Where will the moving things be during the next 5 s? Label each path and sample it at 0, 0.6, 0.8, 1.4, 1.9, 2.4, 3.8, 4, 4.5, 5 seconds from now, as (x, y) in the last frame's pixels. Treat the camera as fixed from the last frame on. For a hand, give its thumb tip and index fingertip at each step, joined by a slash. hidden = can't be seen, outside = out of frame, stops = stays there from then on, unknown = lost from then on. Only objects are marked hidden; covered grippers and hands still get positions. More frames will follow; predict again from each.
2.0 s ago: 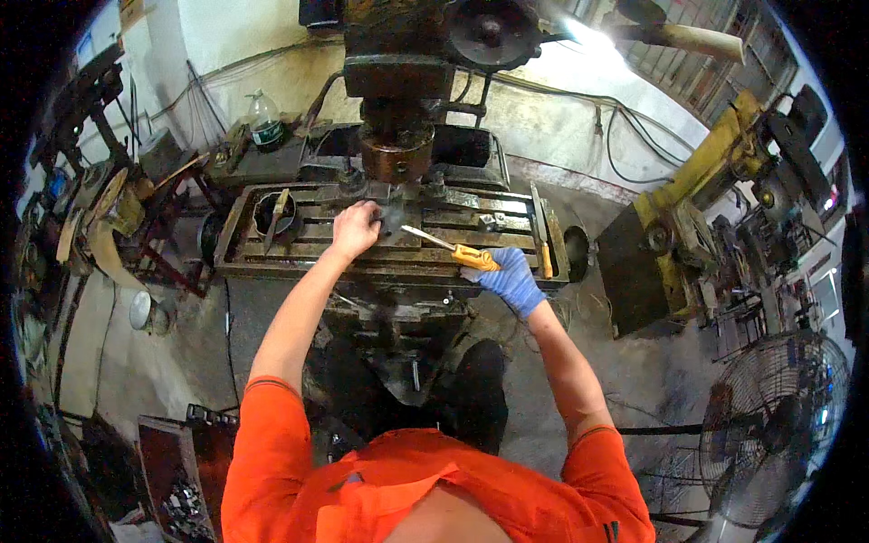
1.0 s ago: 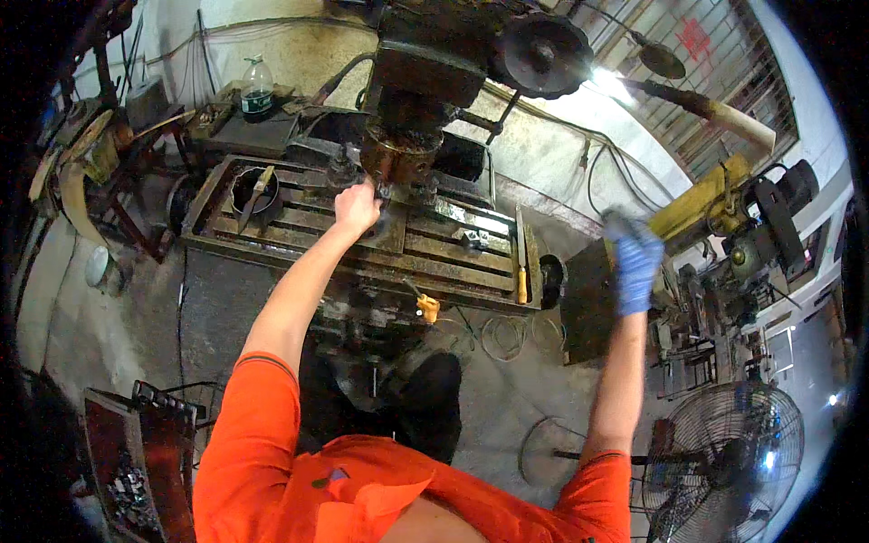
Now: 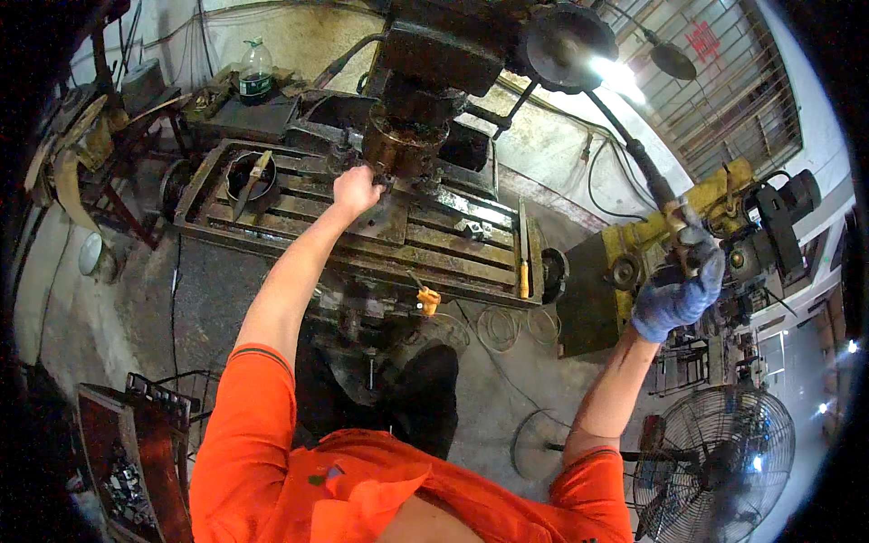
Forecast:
long machine feed lever: (650, 174) (647, 174) (639, 183) (639, 176) (633, 176) (629, 179) (614, 180) (637, 160) (667, 154) (679, 155)
flat oil brush: (251, 182) (251, 182) (251, 182) (251, 182) (331, 190) (363, 187) (253, 176) stops
left hand: (381, 190)/(365, 185) (383, 189)/(367, 186) (383, 190)/(366, 188) (250, 201)/(233, 173) (308, 197)/(308, 192) (352, 192)/(351, 185) (175, 249)/(164, 231) (96, 340)/(88, 332) (114, 449)/(107, 455) (119, 439)/(115, 438)
right hand: (711, 264)/(689, 236) (703, 260)/(679, 241) (687, 268)/(665, 249) (691, 268)/(669, 248) (691, 276)/(665, 251) (680, 270)/(658, 248) (634, 253)/(638, 228) (653, 248)/(666, 239) (688, 244)/(679, 246) (728, 226)/(731, 207)

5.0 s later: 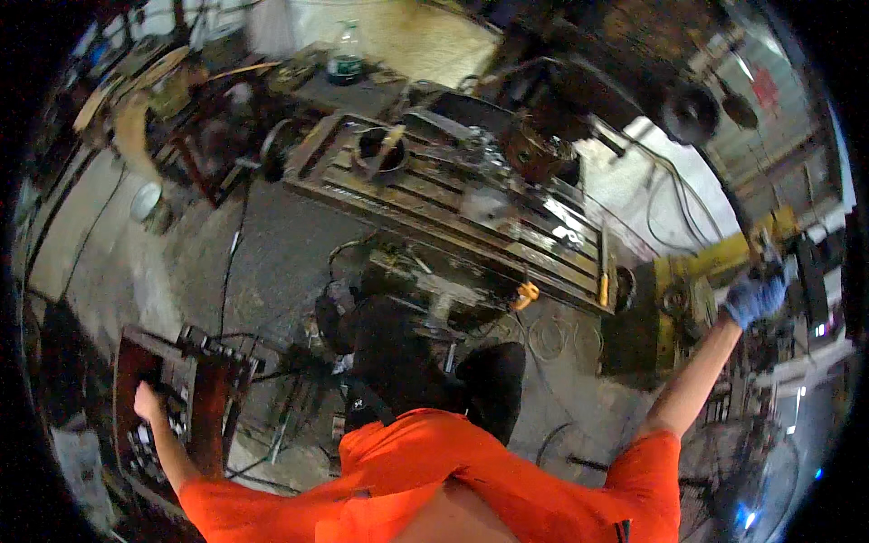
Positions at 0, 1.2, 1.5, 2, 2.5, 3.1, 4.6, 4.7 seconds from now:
yellow-handled file: (527, 289) (508, 278) (553, 263) (512, 205) (542, 292) (517, 285) (525, 289) (525, 289)
long machine feed lever: (740, 201) hidden hidden hidden (755, 155) (755, 155) (703, 205) (703, 206)
small metal block: (153, 390) (241, 234) (243, 247) (340, 246) (481, 195) (483, 192) (491, 178) (490, 176)
left hand: (152, 389)/(147, 388) (246, 243)/(251, 216) (237, 235)/(239, 225) (342, 238)/(339, 229) (474, 203)/(484, 186) (478, 198)/(482, 187) (490, 186)/(480, 174) (488, 185)/(480, 170)
right hand: (772, 264)/(776, 250) (494, 295)/(499, 295) (541, 296)/(549, 285) (517, 233)/(517, 234) (545, 325)/(557, 330) (515, 302)/(527, 302) (745, 293)/(728, 278) (745, 292)/(727, 279)

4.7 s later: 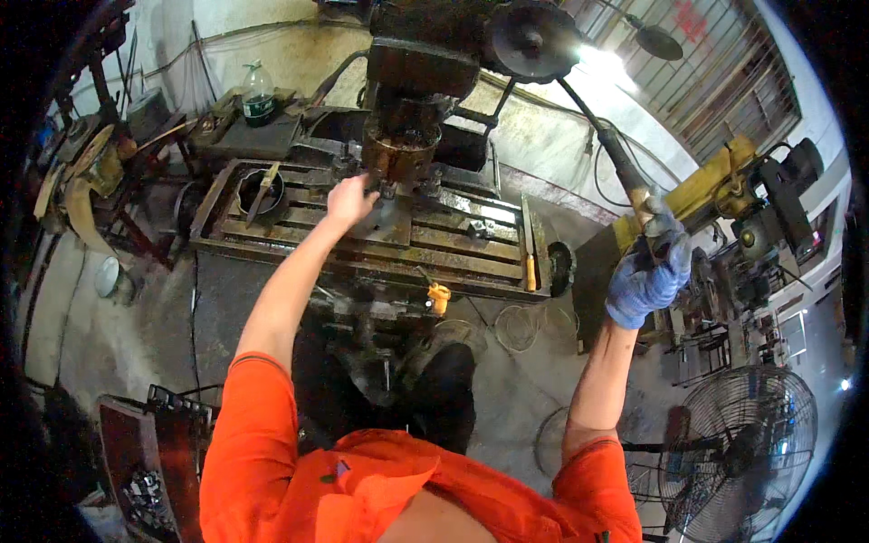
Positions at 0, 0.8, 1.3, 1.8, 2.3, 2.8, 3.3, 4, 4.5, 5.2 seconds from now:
yellow-handled file: (436, 291) (436, 291) (436, 291) (436, 291) (436, 291) (436, 291) (436, 291) (443, 274) (411, 236) (399, 256)
long machine feed lever: (616, 152) (600, 164) (592, 167) (620, 156) (642, 142) (666, 125) (683, 91) stops
small metal block: hidden hidden hidden hidden (140, 487) (113, 448) (86, 395) (188, 297) (205, 311) (276, 291)
left hand: (377, 196)/(368, 183) (254, 226)/(253, 220) (230, 226)/(230, 220) (111, 363)/(106, 358) (137, 485)/(129, 486) (139, 486)/(133, 483) (82, 402)/(80, 389) (178, 286)/(183, 283) (194, 301)/(202, 295) (271, 292)/(276, 278)
right hand: (681, 242)/(654, 231) (647, 251)/(631, 225) (634, 255)/(623, 226) (649, 234)/(657, 223) (668, 199)/(671, 197) (731, 174)/(734, 158) (696, 228)/(694, 206) (435, 306)/(445, 298) (422, 271)/(444, 266) (416, 289)/(436, 287)

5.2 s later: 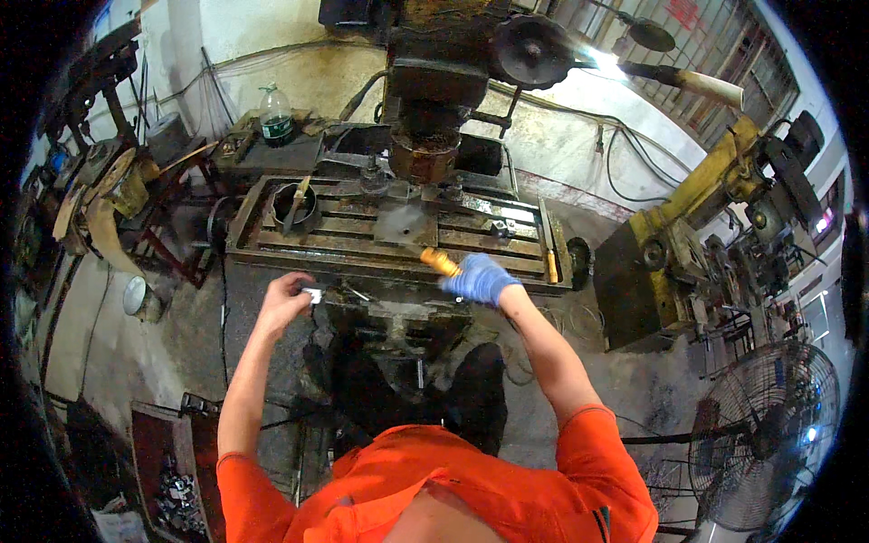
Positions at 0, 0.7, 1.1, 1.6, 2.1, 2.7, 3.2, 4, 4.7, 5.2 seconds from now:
yellow-handled file: (428, 255) (466, 263) (462, 289) stops
long machine feed lever: (661, 75) (661, 75) (661, 75) (661, 75) (647, 92) (623, 134) (612, 145) (608, 139) (608, 147) (602, 152)
flat oil brush: (296, 202) (296, 202) (296, 202) (296, 202) (296, 202) (296, 202) (296, 202) (291, 201) (393, 202) (377, 208)
small metal block: (312, 295) (411, 212) (404, 215) (411, 197) (407, 195) (411, 196) (410, 196) hidden hidden hidden
left hand: (307, 296)/(312, 283) (404, 220)/(409, 204) (399, 223)/(400, 207) (410, 206)/(402, 195) (407, 201)/(392, 193) (412, 202)/(398, 200) (411, 204)/(398, 202) (288, 227)/(285, 209) (386, 203)/(383, 197) (359, 216)/(361, 214)
right hand: (445, 285)/(463, 283) (469, 282)/(471, 275) (477, 301)/(484, 297) (555, 291)/(558, 286) (739, 136)/(712, 112) (697, 190)/(678, 190) (675, 213)/(661, 202) (667, 200)/(658, 193) (669, 212)/(653, 203) (655, 223)/(637, 217)

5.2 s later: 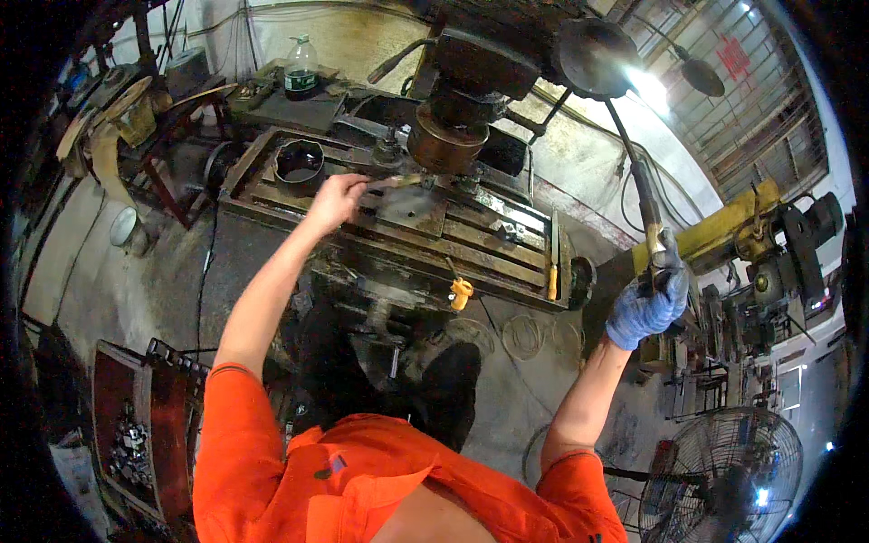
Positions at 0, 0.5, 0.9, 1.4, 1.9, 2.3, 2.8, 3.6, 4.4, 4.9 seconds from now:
yellow-handled file: (460, 286) (460, 286) (460, 286) (460, 286) (460, 286) (460, 286) (460, 286) (544, 264) (435, 243) (461, 272)
long machine feed lever: (642, 182) (631, 183) (633, 181) (654, 181) (674, 158) (693, 136) (727, 135) stops
flat oil brush: (384, 183) (300, 164) stops
small metal block: hidden hidden hidden hidden hidden hidden (87, 359) (261, 238) (292, 268) (399, 224)
left hand: (364, 188)/(365, 186) (296, 188)/(294, 174) (235, 198)/(226, 196) (107, 423)/(100, 416) (130, 412)/(126, 400) (132, 406)/(124, 403) (78, 355)/(84, 346) (256, 223)/(260, 213) (284, 257)/(293, 245) (395, 234)/(408, 210)
right hand: (676, 268)/(658, 257) (665, 272)/(644, 260) (650, 251)/(652, 239) (684, 233)/(689, 239) (741, 217)/(753, 202) (757, 198)/(762, 184) (615, 282)/(610, 276) (502, 289)/(521, 280) (440, 275)/(462, 278) (473, 314)/(485, 316)

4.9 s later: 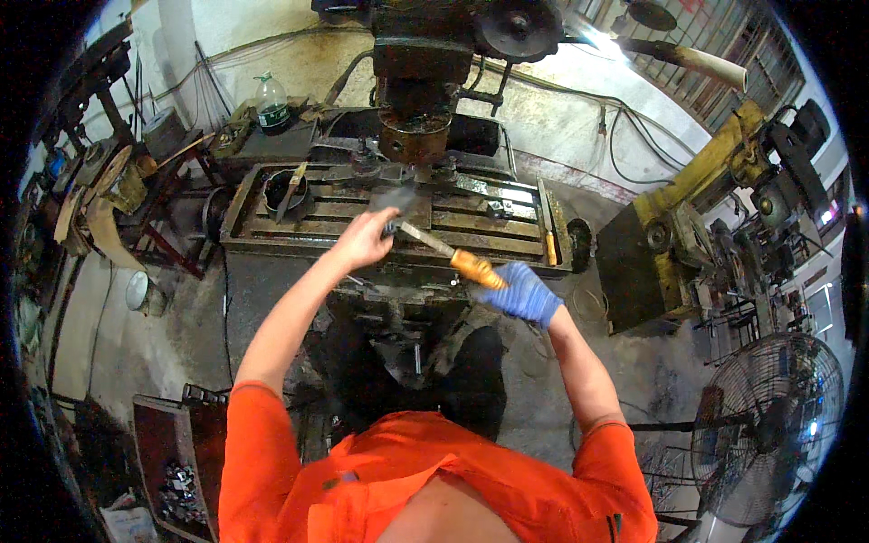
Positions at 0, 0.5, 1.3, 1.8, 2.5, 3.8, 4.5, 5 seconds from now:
yellow-handled file: (455, 255) (457, 271) stops
long machine feed lever: (665, 52) (665, 52) (665, 52) (624, 104) (605, 121) (591, 137) (606, 125) (620, 111)
small metal block: (392, 225) (395, 195) (405, 178) (407, 177) (406, 179) hidden hidden hidden
left hand: (390, 236)/(398, 211) (389, 204)/(392, 188) (404, 185)/(389, 175) (406, 186)/(392, 181) (403, 187)/(389, 183) (309, 210)/(306, 197) (141, 439)/(133, 436) (177, 473)/(170, 476)
right hand: (475, 293)/(489, 293) (464, 284)/(477, 279) (656, 158)/(656, 144) (721, 173)/(697, 156) (685, 198)/(660, 181) (638, 217)/(630, 197) (663, 195)/(662, 175) (695, 160)/(688, 132)

